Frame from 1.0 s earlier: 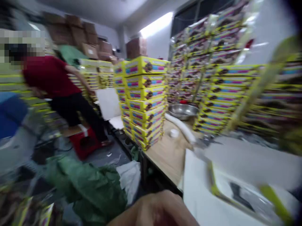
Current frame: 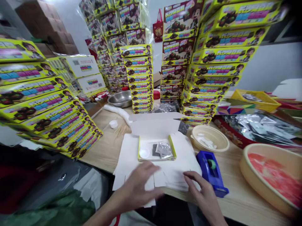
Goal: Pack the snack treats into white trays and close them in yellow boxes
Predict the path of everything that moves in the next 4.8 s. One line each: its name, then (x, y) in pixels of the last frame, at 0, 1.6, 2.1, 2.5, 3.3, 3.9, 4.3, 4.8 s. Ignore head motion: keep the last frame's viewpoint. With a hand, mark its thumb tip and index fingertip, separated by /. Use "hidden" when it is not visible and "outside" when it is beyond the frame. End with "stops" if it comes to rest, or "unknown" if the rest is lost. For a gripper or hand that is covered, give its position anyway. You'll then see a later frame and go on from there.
right hand: (186, 177)/(184, 174) (255, 133)/(252, 135) unknown

